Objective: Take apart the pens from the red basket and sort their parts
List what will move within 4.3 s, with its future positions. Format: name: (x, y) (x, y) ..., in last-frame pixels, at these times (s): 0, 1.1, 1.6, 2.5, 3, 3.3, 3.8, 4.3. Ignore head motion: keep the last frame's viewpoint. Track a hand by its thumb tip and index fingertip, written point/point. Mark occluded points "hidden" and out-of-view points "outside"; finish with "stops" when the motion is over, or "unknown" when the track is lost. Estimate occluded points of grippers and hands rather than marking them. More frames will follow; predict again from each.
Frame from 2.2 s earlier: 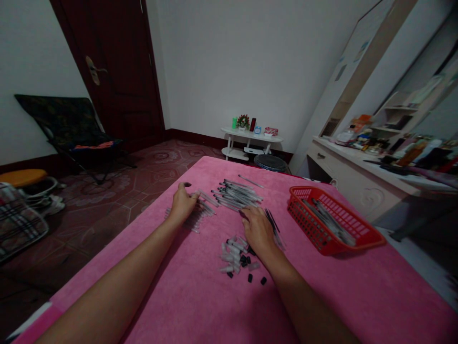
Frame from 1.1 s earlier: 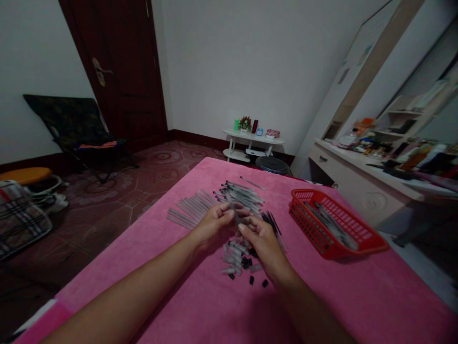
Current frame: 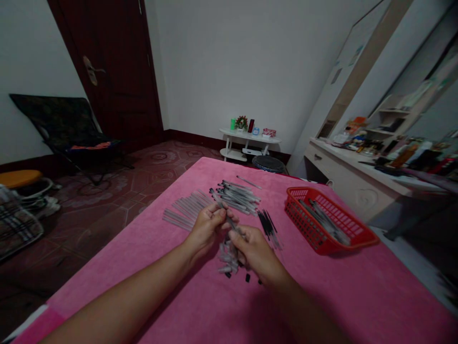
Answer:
gel pen with translucent barrel: (226, 216) (226, 225) (229, 222) (216, 209) (235, 219) (237, 223) stops
left hand: (230, 211)/(226, 209) (229, 217)/(225, 208) (232, 215)/(228, 214) (222, 205)/(221, 206) (226, 225)/(235, 219) (228, 230)/(235, 225) stops
right hand: (231, 229)/(227, 239) (233, 229)/(224, 242) (232, 237)/(233, 246) (228, 252)/(231, 252) (251, 218)/(250, 229) (251, 222)/(253, 234) (252, 224)/(251, 230) (249, 227)/(249, 231)

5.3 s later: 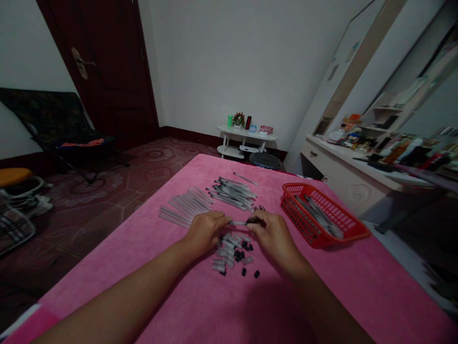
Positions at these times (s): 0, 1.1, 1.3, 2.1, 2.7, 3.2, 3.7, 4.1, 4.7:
gel pen with translucent barrel: (234, 223) (234, 223) (234, 223) (255, 213) (237, 221) (213, 189) (231, 232) (185, 201) (184, 211)
thin black ink refill: hidden hidden hidden hidden hidden (221, 174) (249, 220) (293, 215) hidden
left hand: (227, 228)/(231, 226) (225, 227)/(229, 229) (226, 228)/(230, 229) (224, 210)/(233, 198) (230, 225)/(227, 227) (208, 206)/(209, 210) (223, 240)/(223, 240) (195, 197)/(187, 203) (194, 202)/(185, 215)
right hand: (250, 224)/(247, 229) (246, 230)/(246, 231) (244, 227)/(243, 227) (257, 213)/(259, 220) (251, 216)/(253, 221) (285, 198)/(285, 200) (271, 203)/(269, 210) (283, 205)/(284, 201) (217, 212)/(214, 209)

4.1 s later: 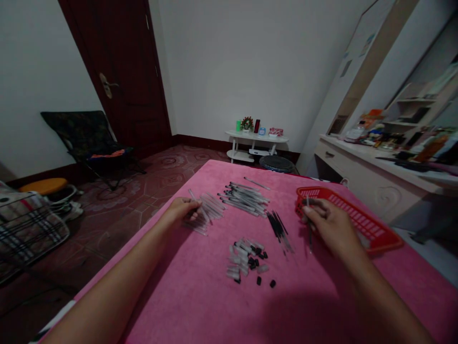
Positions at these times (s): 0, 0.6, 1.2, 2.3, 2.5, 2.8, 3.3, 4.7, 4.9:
gel pen with translucent barrel: (198, 206) (197, 217) (219, 208) (207, 184) (209, 197) (214, 201) (235, 226) hidden hidden
thin black ink refill: (309, 222) hidden hidden (281, 202) (287, 225) (289, 230) stops
left hand: (207, 203)/(200, 209) (206, 208)/(198, 220) (223, 208)/(223, 219) (211, 195)/(212, 195) (217, 197)/(215, 197) (224, 202)/(221, 203) (247, 233)/(243, 234) (210, 230)/(215, 208) (213, 228)/(217, 205)
right hand: (298, 211)/(298, 206) (229, 217)/(226, 215) (232, 222)/(233, 226) (294, 225)/(293, 229) (300, 231)/(300, 237) (289, 233)/(293, 238) (248, 241)/(245, 237) (248, 237)/(241, 232) (255, 235)/(248, 230)

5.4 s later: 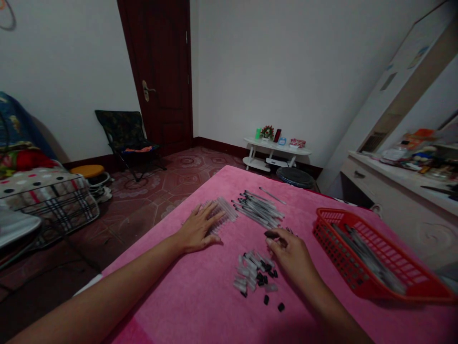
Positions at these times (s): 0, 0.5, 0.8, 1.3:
left hand: (220, 243)/(225, 214) (232, 263)/(242, 242) (254, 249)/(262, 249) (243, 230)/(246, 225)
right hand: (270, 239)/(264, 236) (264, 230)/(265, 228) (265, 228)/(267, 226) (254, 243)/(254, 245)

